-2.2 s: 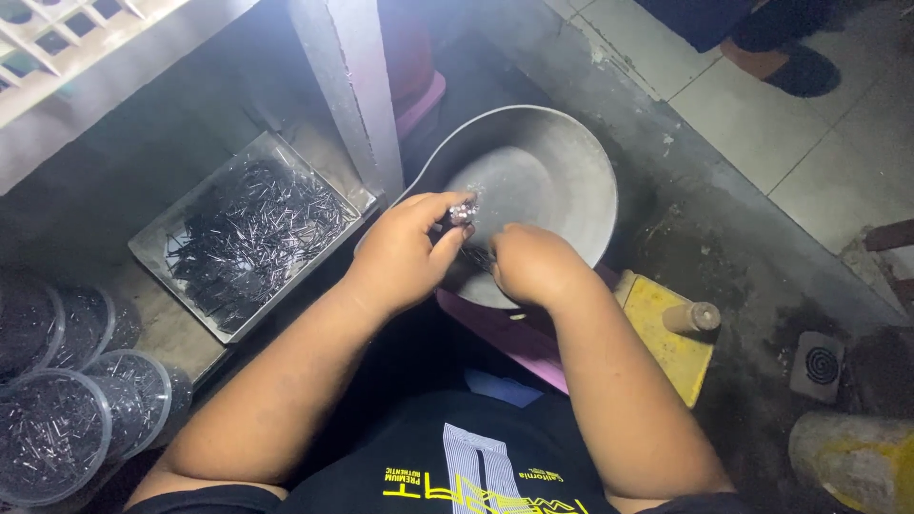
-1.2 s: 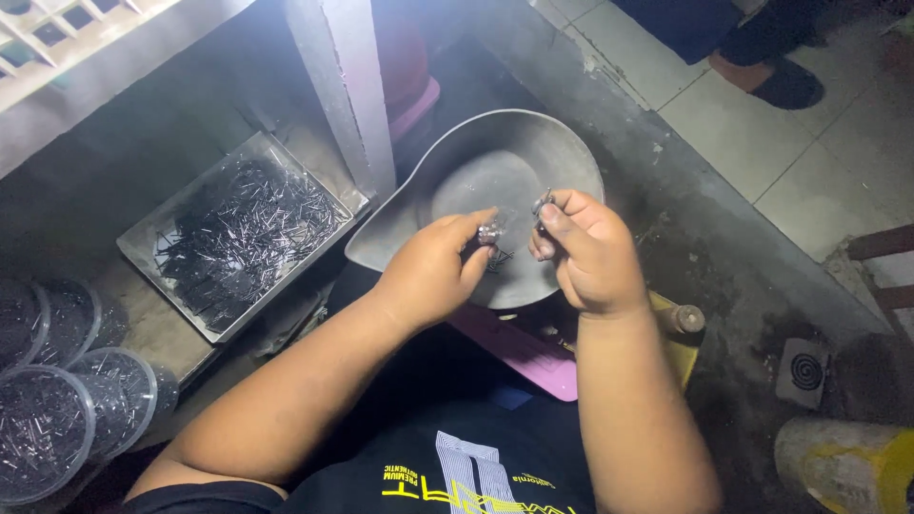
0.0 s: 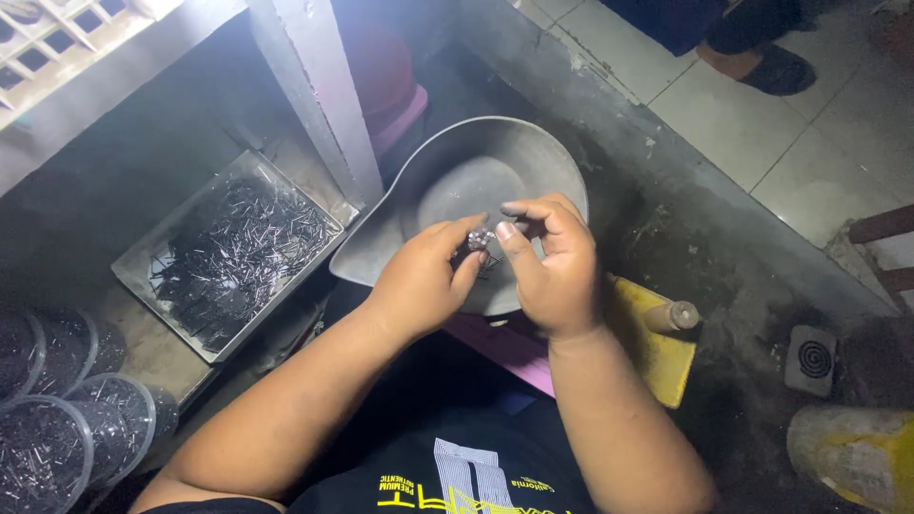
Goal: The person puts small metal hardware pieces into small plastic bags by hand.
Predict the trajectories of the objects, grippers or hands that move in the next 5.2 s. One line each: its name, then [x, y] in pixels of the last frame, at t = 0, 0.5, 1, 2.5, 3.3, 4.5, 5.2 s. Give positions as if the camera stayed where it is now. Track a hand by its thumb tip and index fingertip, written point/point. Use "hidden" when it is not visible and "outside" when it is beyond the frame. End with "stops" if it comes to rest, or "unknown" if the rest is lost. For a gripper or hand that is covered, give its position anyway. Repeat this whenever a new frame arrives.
small clear plastic bag of nails: [478, 240] [480, 242] [483, 246] [491, 232] [492, 241] [505, 247] [489, 256]
pinch of metal nails: [520, 226] [499, 233] hidden hidden hidden hidden hidden
left hand: [480, 254]/[481, 218] [476, 262]/[470, 238] [491, 274]/[478, 234] [489, 257]/[479, 225] [484, 236]/[482, 226] [475, 231]/[480, 224] [509, 278]/[507, 242]
right hand: [501, 221]/[504, 209] [481, 255]/[490, 218] [491, 235]/[495, 227] [495, 257]/[504, 232] [496, 268]/[499, 219] [502, 268]/[517, 230] [503, 271]/[506, 246]

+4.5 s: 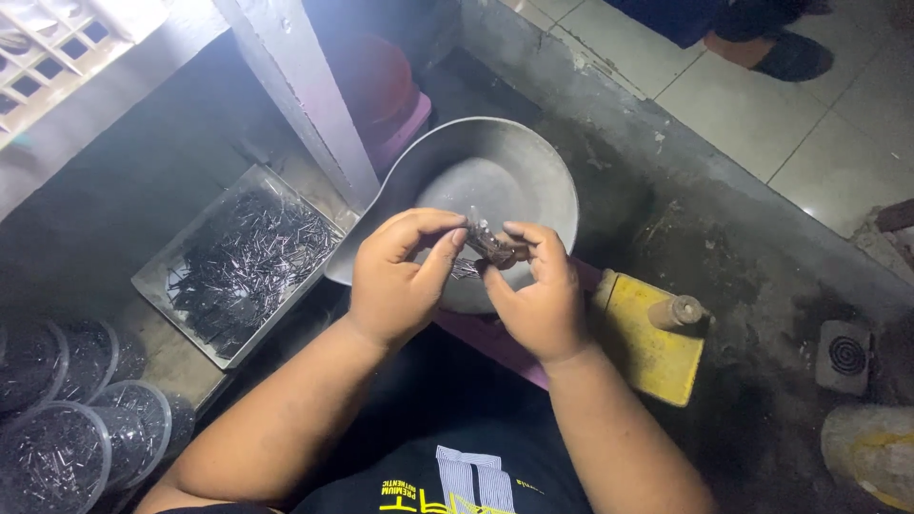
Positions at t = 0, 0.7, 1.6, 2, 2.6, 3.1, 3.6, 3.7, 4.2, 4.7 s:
small clear plastic bag of nails: [491, 244] [478, 254] [417, 235] [429, 238] [440, 252] [461, 261] [465, 262] [467, 264] [466, 265] [417, 236]
pinch of metal nails: hidden hidden hidden hidden [511, 223] [498, 230] [488, 236] [494, 234] hidden hidden
left hand: [459, 229]/[462, 222] [498, 275]/[493, 240] [427, 248]/[430, 223] [434, 252]/[438, 229] [443, 268]/[449, 237] [465, 276]/[467, 248] [471, 277]/[469, 251] [471, 277]/[469, 251] [473, 280]/[473, 251] [426, 254]/[420, 220]
right hand: [492, 266]/[504, 228] [494, 269]/[495, 243] [473, 275]/[482, 267] [474, 268]/[480, 272] [514, 222]/[510, 219] [505, 233]/[502, 230] [484, 243]/[489, 236] [490, 240]/[495, 236] [485, 247]/[483, 231] [484, 264]/[480, 251]

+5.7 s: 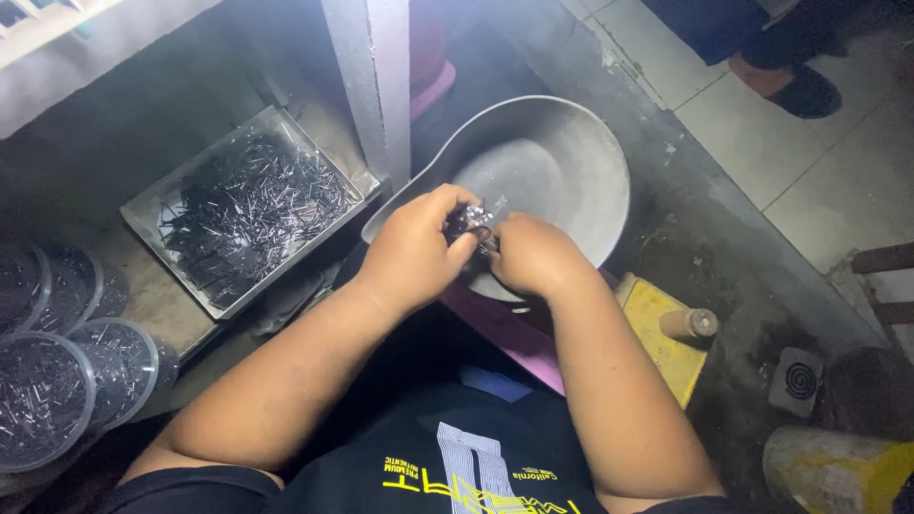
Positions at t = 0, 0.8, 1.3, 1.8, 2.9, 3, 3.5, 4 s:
small clear plastic bag of nails: [471, 220] [486, 229] [512, 240] [512, 236] [521, 241] [520, 242] [522, 243] [528, 247]
pinch of metal nails: hidden [538, 213] [557, 205] [546, 211] hidden hidden hidden hidden
left hand: [471, 237]/[473, 204] [492, 248]/[491, 213] [515, 258]/[516, 225] [517, 255]/[516, 222] [524, 249]/[536, 229] [523, 250]/[534, 234] [516, 240]/[514, 238] [508, 231]/[513, 216]
right hand: [492, 258]/[498, 252] [543, 220]/[537, 214] [562, 209]/[555, 210] [551, 213]/[549, 211] [554, 231]/[544, 227] [547, 234]/[540, 230] [513, 275]/[520, 228] [519, 257]/[525, 228]

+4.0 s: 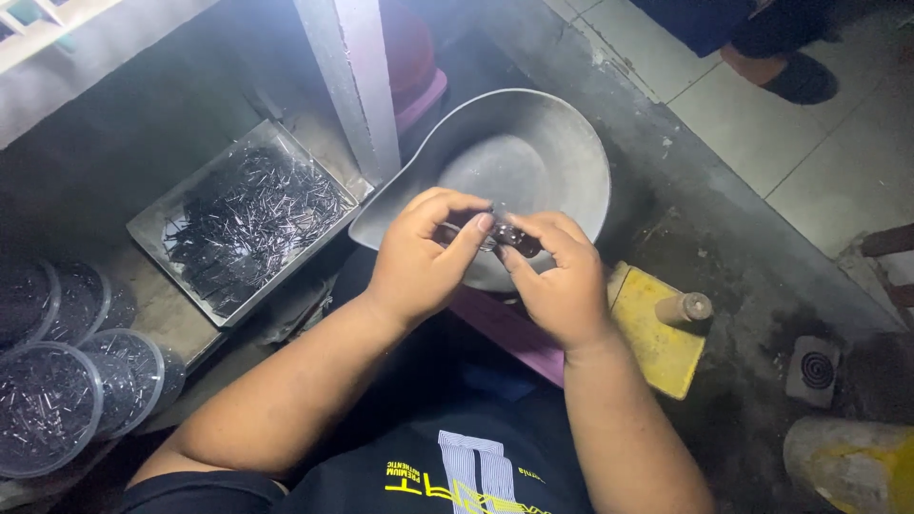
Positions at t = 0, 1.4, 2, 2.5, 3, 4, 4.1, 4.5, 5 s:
small clear plastic bag of nails: [508, 236] [503, 232] [495, 232] [504, 228] [497, 234] [483, 239] [480, 239] [504, 229] [455, 196]
left hand: [486, 220]/[490, 205] [484, 226]/[484, 220] [465, 212]/[448, 207] [494, 234]/[494, 221] [487, 226]/[491, 222] [464, 244]/[466, 219] [475, 255]/[470, 225] [500, 252]/[489, 196] [449, 210]/[454, 183]
right hand: [502, 247]/[505, 218] [520, 233]/[528, 242] [509, 244]/[512, 220] [495, 258]/[507, 216] [499, 263]/[496, 224] [499, 261]/[501, 248] [500, 262]/[506, 235] [502, 251]/[503, 224] [512, 236]/[507, 223]

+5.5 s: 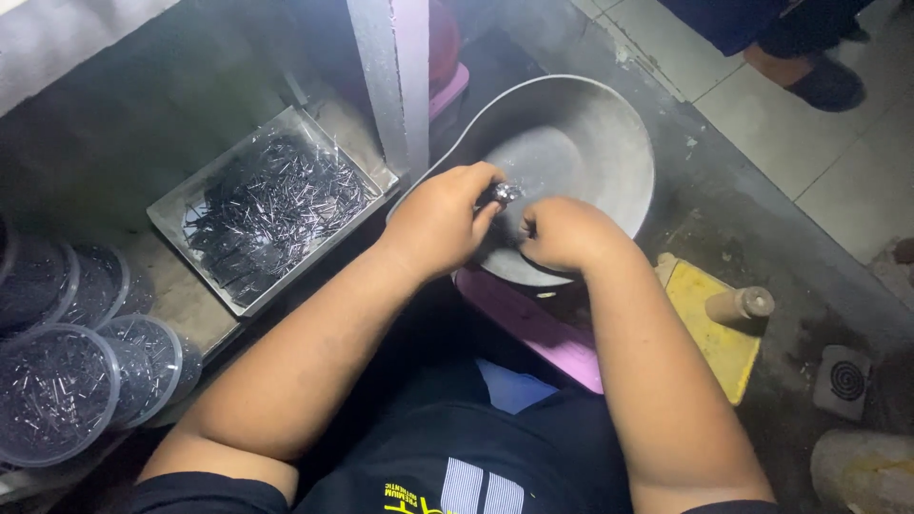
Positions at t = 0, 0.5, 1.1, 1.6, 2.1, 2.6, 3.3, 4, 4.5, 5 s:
small clear plastic bag of nails: [500, 193] [498, 177] [505, 188] [506, 194] [505, 187] [506, 193] [516, 199] [513, 191] [500, 174] [502, 177]
pinch of metal nails: hidden hidden [562, 170] [551, 179] [533, 173] [538, 184] [583, 182] [572, 179] hidden hidden
left hand: [492, 203]/[499, 176] [493, 194]/[485, 170] [501, 205]/[494, 177] [500, 212]/[493, 184] [501, 208]/[492, 184] [501, 208]/[497, 186] [518, 217]/[507, 197] [512, 212]/[507, 187] [505, 190]/[508, 166] [508, 194]/[504, 163]
right hand: [523, 250]/[527, 245] [522, 228]/[527, 229] [570, 175]/[567, 174] [559, 185]/[556, 181] [560, 182]/[551, 176] [556, 185]/[546, 174] [582, 179]/[592, 161] [570, 173]/[557, 159] [511, 245]/[523, 237] [515, 248]/[522, 237]

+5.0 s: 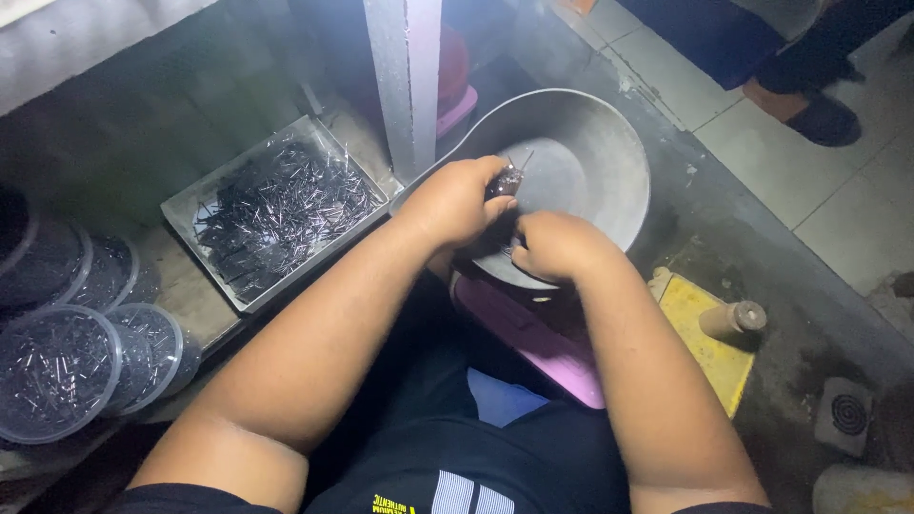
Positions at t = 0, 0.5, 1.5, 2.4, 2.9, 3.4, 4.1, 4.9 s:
small clear plastic bag of nails: [504, 183] [507, 185] [507, 189] [514, 199] [513, 200] [512, 192] [495, 173] [483, 175]
left hand: [509, 198]/[507, 170] [512, 200]/[505, 175] [514, 209]/[505, 178] [514, 222]/[510, 194] [515, 221]/[511, 192] [513, 216]/[511, 187] [512, 197]/[509, 178] [488, 188]/[498, 157]
right hand: [515, 253]/[522, 244] [515, 253]/[525, 246] [552, 190]/[555, 186] [564, 180]/[550, 159] [558, 195]/[545, 160] [555, 208]/[551, 162] [517, 243]/[513, 220] [525, 250]/[532, 244]

